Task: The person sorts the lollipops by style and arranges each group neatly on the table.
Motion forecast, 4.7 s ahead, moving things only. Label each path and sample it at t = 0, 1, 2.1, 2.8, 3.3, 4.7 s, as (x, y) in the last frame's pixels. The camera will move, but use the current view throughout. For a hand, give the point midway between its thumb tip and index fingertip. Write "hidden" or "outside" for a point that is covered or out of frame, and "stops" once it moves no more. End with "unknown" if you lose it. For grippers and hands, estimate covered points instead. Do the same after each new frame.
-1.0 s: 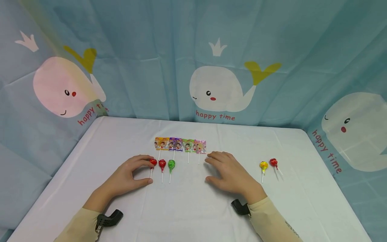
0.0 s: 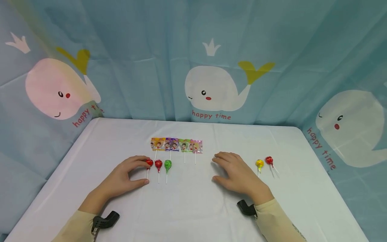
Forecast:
purple round lollipop: hidden hidden (228, 169) (228, 169) hidden (217, 165)
right hand: (209, 171) (215, 171) (221, 172) (222, 172) unknown

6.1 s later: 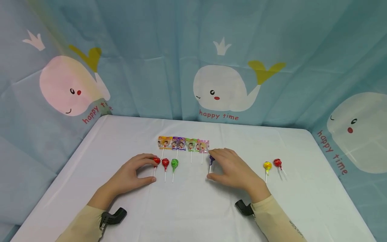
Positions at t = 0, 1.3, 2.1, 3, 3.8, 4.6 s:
purple round lollipop: (211, 161) (201, 160) (194, 159) (190, 159) (187, 161) (185, 162)
right hand: (205, 165) (194, 163) (188, 162) (184, 163) (180, 164) (179, 166)

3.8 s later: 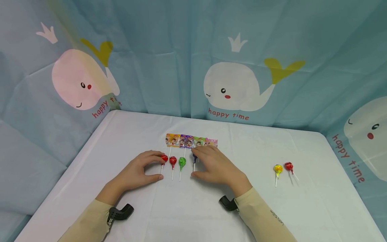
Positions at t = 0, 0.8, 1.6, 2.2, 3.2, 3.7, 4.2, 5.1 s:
right hand: (188, 163) (187, 165) (185, 169) (185, 170) (194, 168) (198, 167) (203, 168) (209, 168)

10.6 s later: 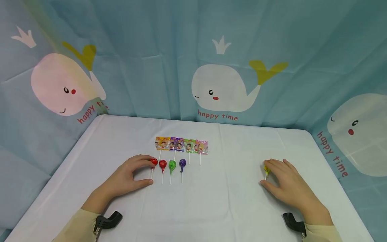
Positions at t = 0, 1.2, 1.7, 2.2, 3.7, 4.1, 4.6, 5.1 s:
yellow round lollipop: (266, 172) (267, 174) (268, 175) (267, 175) (232, 166) (220, 165) (207, 165) (197, 167)
right hand: (260, 174) (261, 178) (262, 179) (261, 179) (227, 170) (215, 170) (201, 170) (191, 173)

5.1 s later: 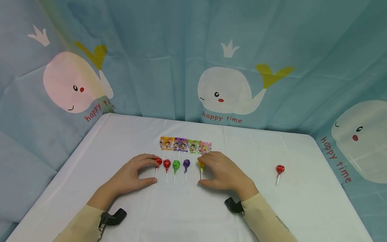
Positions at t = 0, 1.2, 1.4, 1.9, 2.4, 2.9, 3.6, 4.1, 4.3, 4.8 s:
right hand: (195, 173) (190, 173) (190, 173) (193, 172) (201, 172) (214, 170) (232, 170) (247, 169) (254, 169) (269, 170)

